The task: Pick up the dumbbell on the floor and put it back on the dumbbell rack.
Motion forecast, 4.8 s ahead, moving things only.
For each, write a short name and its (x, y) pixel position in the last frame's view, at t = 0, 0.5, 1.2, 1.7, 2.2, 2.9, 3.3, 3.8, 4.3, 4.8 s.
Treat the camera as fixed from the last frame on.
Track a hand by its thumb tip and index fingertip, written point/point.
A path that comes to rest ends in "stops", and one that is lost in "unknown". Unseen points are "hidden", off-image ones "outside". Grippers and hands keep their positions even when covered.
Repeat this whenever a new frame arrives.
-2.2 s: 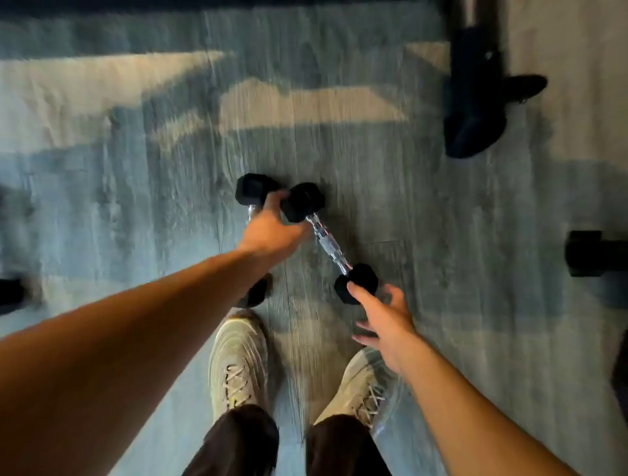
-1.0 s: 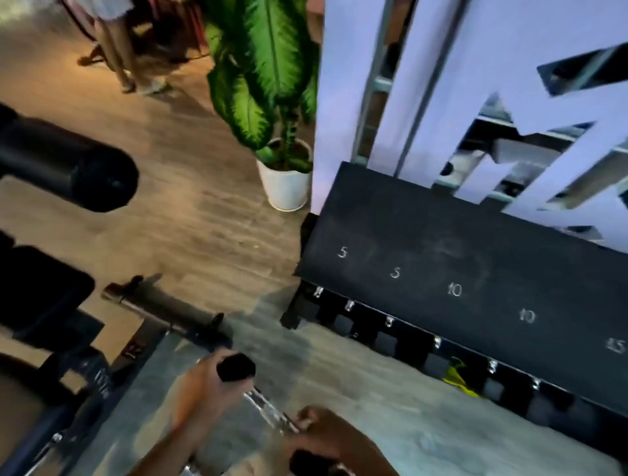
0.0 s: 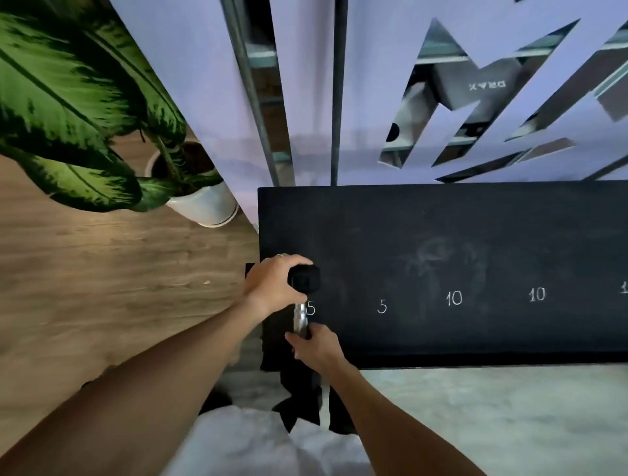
left hand: (305, 297)/(311, 263) (306, 289)/(309, 260) (288, 420)/(275, 403) outside outside outside outside outside outside outside
right hand: (287, 333)/(296, 337) (291, 321)/(300, 326) (299, 353)/(305, 336) outside outside outside outside outside outside outside

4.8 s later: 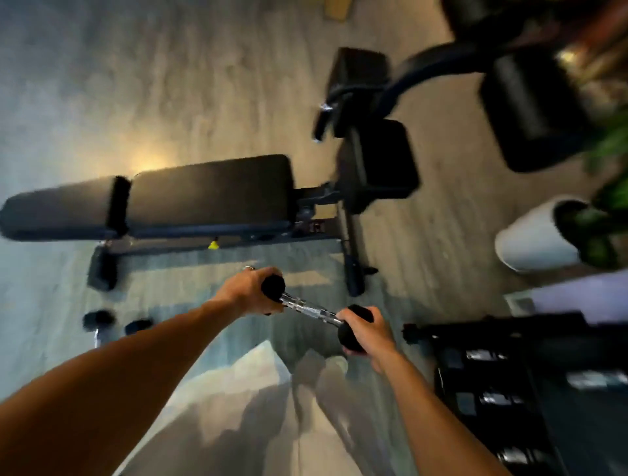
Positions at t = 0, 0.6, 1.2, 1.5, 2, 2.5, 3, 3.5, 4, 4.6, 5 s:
small black hex dumbbell: (311, 310) (617, 460) outside outside outside outside outside hidden hidden hidden hidden
left hand: (281, 311)/(281, 285) (593, 425)/(591, 384) outside outside outside outside outside outside outside outside outside
right hand: (337, 313)/(349, 315) outside outside (620, 420)/(604, 429) (592, 409)/(579, 417) (590, 413)/(580, 417) (592, 450)/(587, 452) outside outside outside outside

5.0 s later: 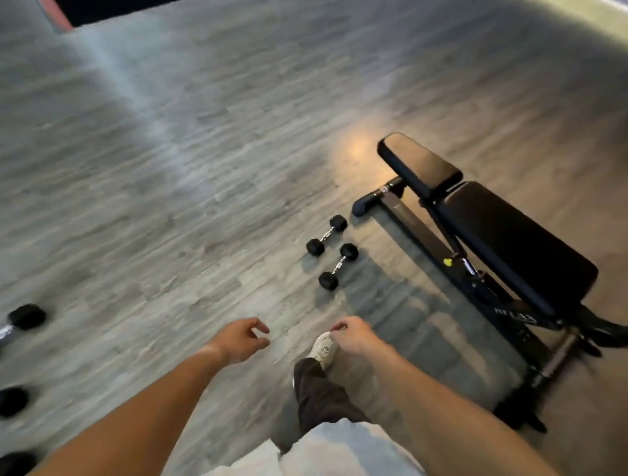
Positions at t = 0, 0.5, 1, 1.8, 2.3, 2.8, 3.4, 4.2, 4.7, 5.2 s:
medium black hex dumbbell: (339, 266) (339, 266) (339, 266) (340, 266) (362, 253) (441, 224) (444, 392) outside outside outside
left hand: (270, 340)/(269, 334) (311, 236)/(311, 232) (335, 215)/(335, 217) (338, 273)/(323, 270) (361, 260)/(353, 258) (423, 229)/(412, 228) (405, 378)/(404, 370) outside outside outside
right hand: (332, 335)/(328, 336) (353, 242)/(349, 243) (343, 219)/(342, 217) (338, 259)/(337, 263) (361, 246)/(360, 247) (446, 213)/(446, 215) (459, 384)/(466, 386) outside outside outside

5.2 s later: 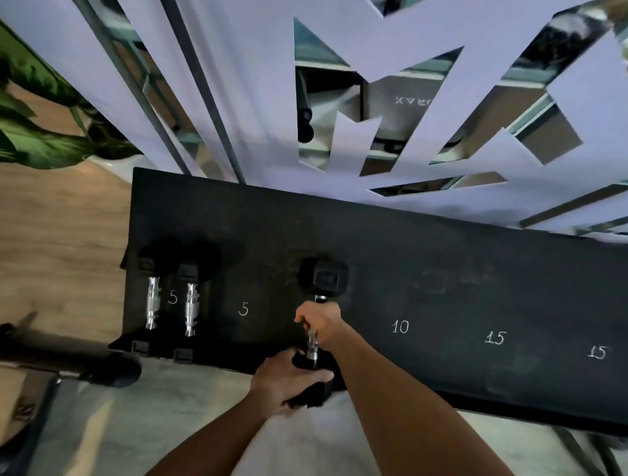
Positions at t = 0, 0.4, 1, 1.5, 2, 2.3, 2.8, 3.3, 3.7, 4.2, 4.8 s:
left hand: (335, 369)/(310, 360) (304, 358)/(297, 348) (272, 392)/(272, 388) outside outside outside outside outside outside outside outside
right hand: (301, 322)/(308, 321) (300, 317)/(307, 316) (265, 356)/(288, 332) outside outside outside outside outside outside outside outside

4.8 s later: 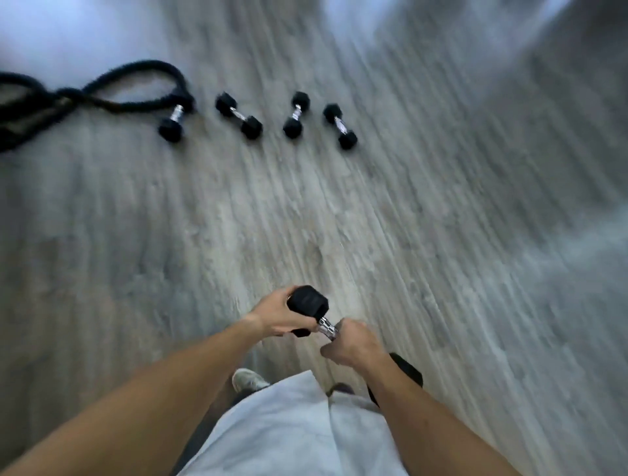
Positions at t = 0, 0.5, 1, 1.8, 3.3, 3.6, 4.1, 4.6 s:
medium black hex dumbbell: (346, 342) (95, 218) outside outside outside outside outside outside
left hand: (315, 328)/(313, 301) (58, 226)/(44, 220) outside outside outside outside outside outside
right hand: (333, 348)/(335, 345) (116, 245)/(119, 241) outside outside outside outside outside outside

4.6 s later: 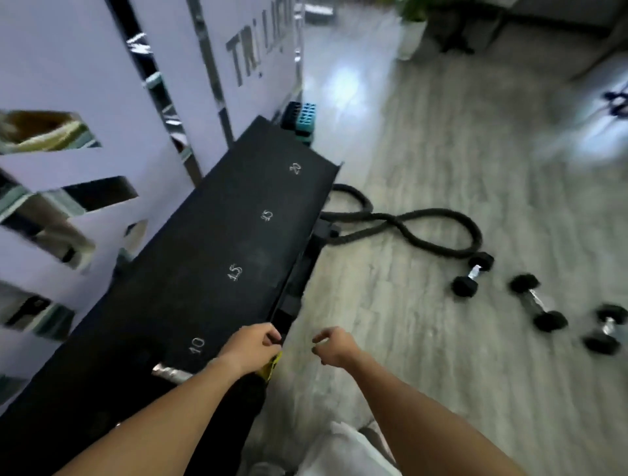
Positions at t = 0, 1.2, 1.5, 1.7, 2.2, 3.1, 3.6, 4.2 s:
large black hex dumbbell: (474, 274) (474, 274) (474, 274) (474, 274) (474, 274) (486, 269) (537, 200) (466, 154)
left hand: (281, 348)/(281, 345) (556, 254)/(558, 252) (555, 238)/(563, 234) (543, 236)/(549, 232) (527, 250)/(530, 249) (492, 274)/(485, 278) (553, 200)/(547, 209) (479, 151)/(480, 157)
right hand: (316, 349)/(311, 346) (612, 284)/(608, 279) (606, 252)/(600, 250) (588, 244)/(578, 244) (533, 254)/(528, 254) (480, 262)/(482, 262) (525, 194)/(528, 191) (448, 153)/(450, 150)

